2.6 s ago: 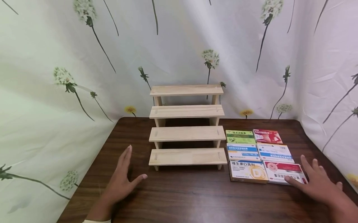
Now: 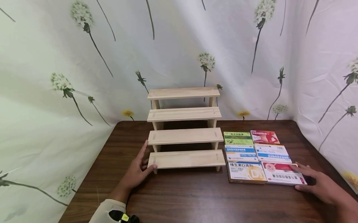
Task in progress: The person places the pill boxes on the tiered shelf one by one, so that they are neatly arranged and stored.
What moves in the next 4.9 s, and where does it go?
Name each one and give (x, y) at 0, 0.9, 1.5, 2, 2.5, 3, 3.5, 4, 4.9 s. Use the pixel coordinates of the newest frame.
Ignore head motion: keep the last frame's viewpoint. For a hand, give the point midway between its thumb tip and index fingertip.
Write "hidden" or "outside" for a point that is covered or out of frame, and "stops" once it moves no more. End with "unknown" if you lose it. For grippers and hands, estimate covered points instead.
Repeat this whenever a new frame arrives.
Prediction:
red and white pill box: (284, 173) (284, 175) (286, 173) (287, 170) (284, 157) (267, 137) (249, 125) (230, 113) (197, 98)
right hand: (285, 175) (287, 177) (291, 175) (294, 171) (290, 160) (273, 141) (255, 127) (234, 115) (202, 99)

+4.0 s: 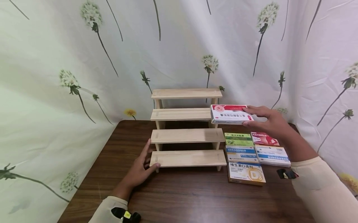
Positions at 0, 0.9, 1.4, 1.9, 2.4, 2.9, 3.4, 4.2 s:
red and white pill box: (232, 114) (201, 98) (189, 93) (180, 91) (176, 90) stops
right hand: (236, 116) (205, 99) (193, 94) (183, 92) (179, 91) (176, 91) (175, 91) (182, 91)

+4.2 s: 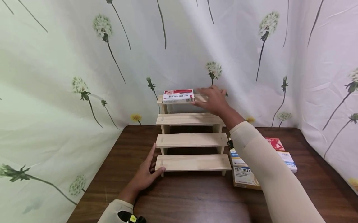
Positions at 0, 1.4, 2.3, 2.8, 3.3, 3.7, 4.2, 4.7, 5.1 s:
right hand: (187, 96) (212, 118) (236, 131) (247, 138) (258, 142) (265, 146) (272, 148) (278, 152) (276, 156)

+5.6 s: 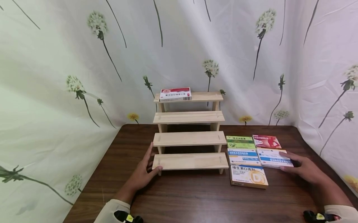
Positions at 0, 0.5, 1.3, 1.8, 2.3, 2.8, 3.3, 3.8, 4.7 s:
white pill box with blue stripe: (274, 158) (275, 158) (275, 158) (275, 158) (277, 158) (278, 158) (280, 154) (281, 149) (275, 137)
right hand: (273, 158) (273, 160) (273, 160) (274, 159) (277, 158) (278, 157) (281, 153) (282, 150) (276, 137)

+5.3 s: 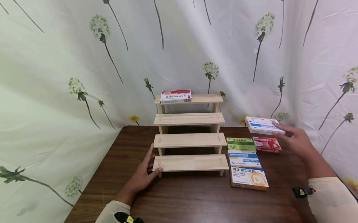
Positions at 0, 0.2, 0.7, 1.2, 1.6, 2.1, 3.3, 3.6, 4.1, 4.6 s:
white pill box with blue stripe: (265, 126) (262, 122) (256, 114) (246, 106) (238, 100) (228, 97) (213, 96) (210, 96) (208, 97) (207, 96)
right hand: (266, 126) (263, 122) (256, 114) (246, 107) (238, 100) (228, 97) (214, 96) (210, 96) (207, 97) (207, 97)

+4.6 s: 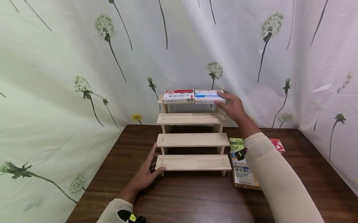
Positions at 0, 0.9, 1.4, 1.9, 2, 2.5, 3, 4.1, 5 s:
right hand: (210, 97) (212, 97) (216, 101) (226, 105) (228, 106) (235, 110) (244, 115) (259, 125) (263, 134)

